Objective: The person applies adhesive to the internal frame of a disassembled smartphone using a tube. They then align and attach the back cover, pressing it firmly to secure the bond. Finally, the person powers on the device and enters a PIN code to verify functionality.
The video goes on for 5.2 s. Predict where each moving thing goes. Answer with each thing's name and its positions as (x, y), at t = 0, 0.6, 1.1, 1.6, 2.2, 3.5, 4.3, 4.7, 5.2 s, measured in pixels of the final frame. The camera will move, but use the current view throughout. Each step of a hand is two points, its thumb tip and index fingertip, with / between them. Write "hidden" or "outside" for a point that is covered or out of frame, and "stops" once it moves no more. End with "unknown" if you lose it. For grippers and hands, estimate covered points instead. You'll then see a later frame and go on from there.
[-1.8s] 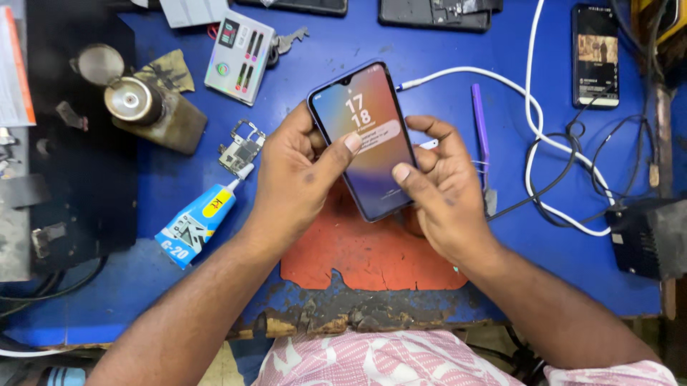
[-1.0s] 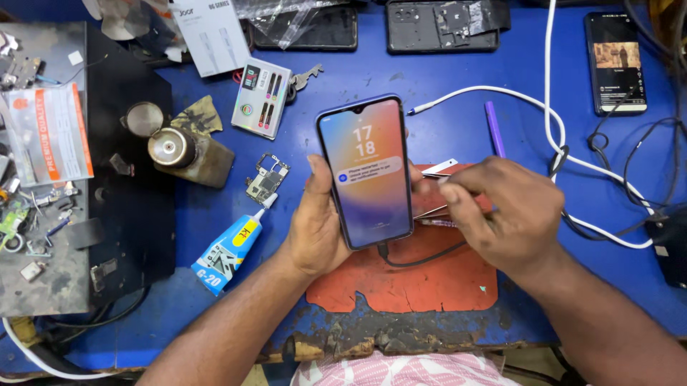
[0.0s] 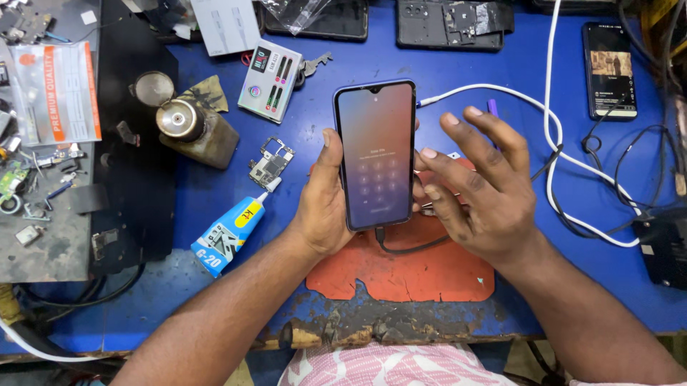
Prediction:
left hand: (322, 130)/(401, 123) (319, 123)/(399, 131) (337, 120)/(410, 125) (335, 123)/(406, 133) (327, 119)/(403, 129) (330, 130)/(400, 134) (320, 124)/(401, 129) (324, 126)/(397, 124) (326, 127)/(397, 122)
right hand: (425, 180)/(428, 154) (428, 185)/(419, 176) (434, 182)/(431, 171) (430, 186)/(427, 174) (428, 190)/(420, 176) (407, 210)/(395, 187) (431, 207)/(405, 198) (435, 201)/(411, 190) (427, 198)/(408, 191)

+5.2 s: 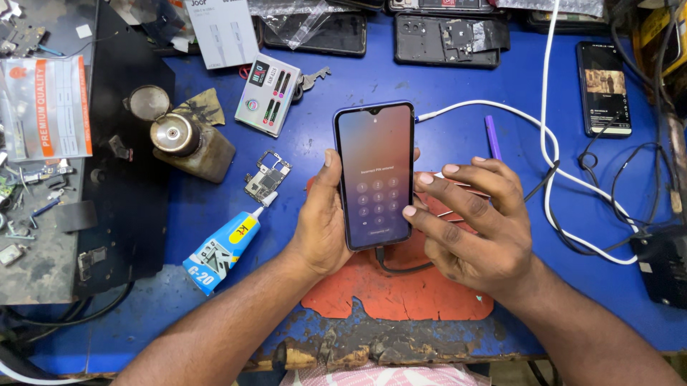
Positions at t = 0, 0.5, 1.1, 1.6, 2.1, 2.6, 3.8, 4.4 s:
left hand: (325, 148)/(397, 143) (327, 150)/(397, 145) (327, 152)/(399, 147) (329, 152)/(395, 149) (330, 157)/(390, 159) (333, 157)/(388, 161) (334, 162)/(398, 164) (322, 156)/(397, 151)
right hand: (428, 220)/(409, 214) (419, 218)/(408, 214) (421, 217)/(408, 213) (417, 216)/(406, 208) (422, 216)/(405, 203) (422, 210)/(405, 196) (419, 240)/(392, 232) (433, 237)/(407, 229)

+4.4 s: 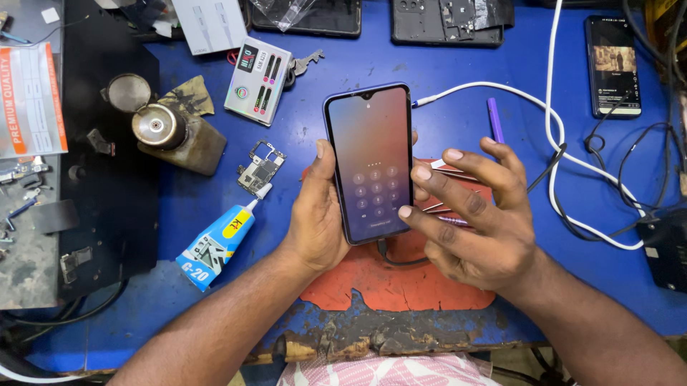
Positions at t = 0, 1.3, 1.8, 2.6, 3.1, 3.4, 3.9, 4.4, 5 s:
right hand: (433, 222)/(406, 214) (595, 210)/(564, 71) (452, 171)/(457, 135) (441, 166)/(436, 155) (438, 166)/(436, 156) (440, 166)/(437, 154) (441, 165)/(439, 153) (439, 178)/(429, 164) (392, 229)/(381, 187)

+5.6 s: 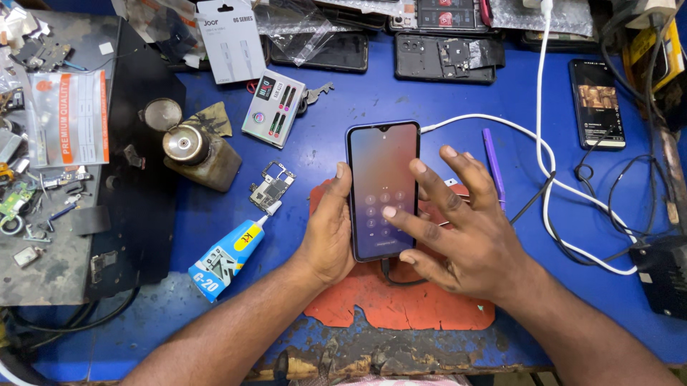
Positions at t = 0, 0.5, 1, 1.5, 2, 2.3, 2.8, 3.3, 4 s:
right hand: (398, 255)/(389, 214) (399, 253)/(389, 215) (400, 253)/(391, 215) (430, 234)/(410, 229) (432, 225)/(416, 222) (429, 222)/(416, 218) (426, 222)/(414, 213) (430, 221)/(416, 214) (398, 254)/(392, 200)

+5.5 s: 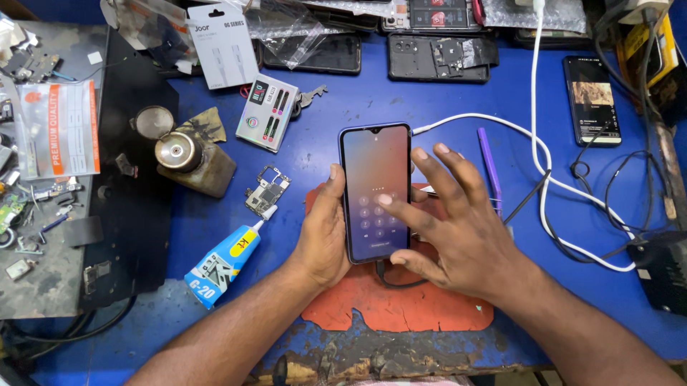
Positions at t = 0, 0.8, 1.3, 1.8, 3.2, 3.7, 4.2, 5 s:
left hand: (331, 166)/(385, 168) (331, 166)/(384, 169) (325, 160)/(399, 167) (320, 159)/(387, 166) (326, 158)/(379, 158) stops
right hand: (390, 262)/(384, 203) (389, 268)/(389, 214) (414, 233)/(434, 212) (423, 232)/(419, 226) (431, 214)/(420, 206) (420, 222)/(413, 213) stops

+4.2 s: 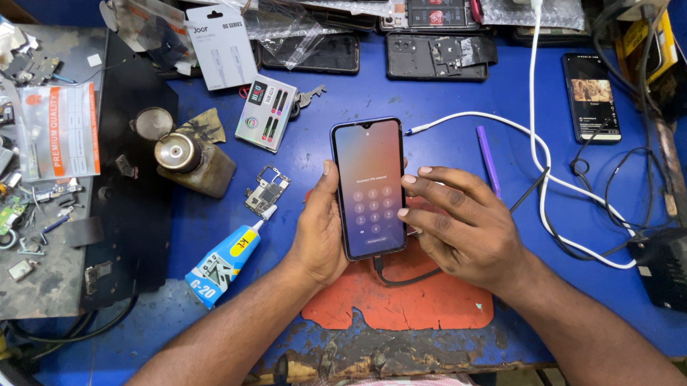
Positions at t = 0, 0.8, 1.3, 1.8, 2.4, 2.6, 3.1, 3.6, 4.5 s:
blue smartphone with lit screen: (369, 189) (370, 190) (370, 191) (370, 193) (352, 184) (353, 185) (370, 195) (390, 209) (385, 188)
left hand: (325, 163)/(380, 164) (326, 164)/(376, 164) (327, 164)/(376, 165) (325, 166)/(375, 167) (297, 161)/(376, 161) (299, 162)/(378, 162) (324, 170)/(392, 173) (344, 184)/(401, 187) (328, 170)/(408, 167)
right hand: (417, 224)/(407, 214) (418, 224)/(406, 216) (420, 224)/(407, 215) (421, 222)/(411, 212) (420, 260)/(398, 247) (428, 245)/(406, 238) (420, 225)/(415, 199) (405, 241)/(410, 185) (403, 249)/(383, 190)

